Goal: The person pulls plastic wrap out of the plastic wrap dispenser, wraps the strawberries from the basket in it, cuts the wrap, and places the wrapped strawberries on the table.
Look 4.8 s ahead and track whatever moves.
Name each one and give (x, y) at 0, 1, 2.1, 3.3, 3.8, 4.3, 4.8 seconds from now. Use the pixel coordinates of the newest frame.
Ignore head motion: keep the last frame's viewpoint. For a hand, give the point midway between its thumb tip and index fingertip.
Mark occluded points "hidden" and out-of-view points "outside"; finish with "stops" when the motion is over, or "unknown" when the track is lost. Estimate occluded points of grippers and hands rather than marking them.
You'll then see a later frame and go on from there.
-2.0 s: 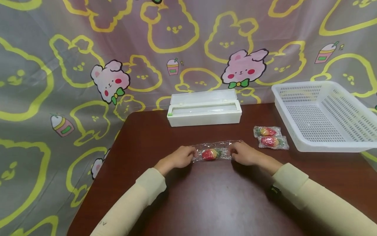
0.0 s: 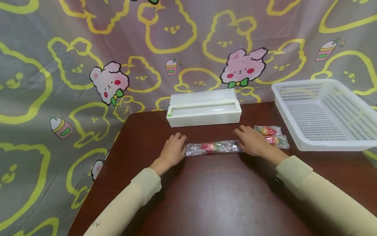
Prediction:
left hand: (188, 145) (179, 150) (204, 145) (210, 147) (212, 147) (207, 147) (210, 145)

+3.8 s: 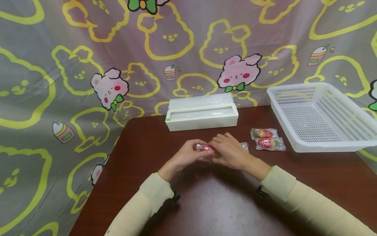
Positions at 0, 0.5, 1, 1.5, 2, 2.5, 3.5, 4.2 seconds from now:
left hand: (210, 150) (205, 150) (208, 148) (208, 148) (210, 150) (210, 157) (214, 159) (216, 160)
right hand: (210, 154) (221, 151) (209, 150) (211, 145) (212, 154) (213, 157) (213, 160) (214, 162)

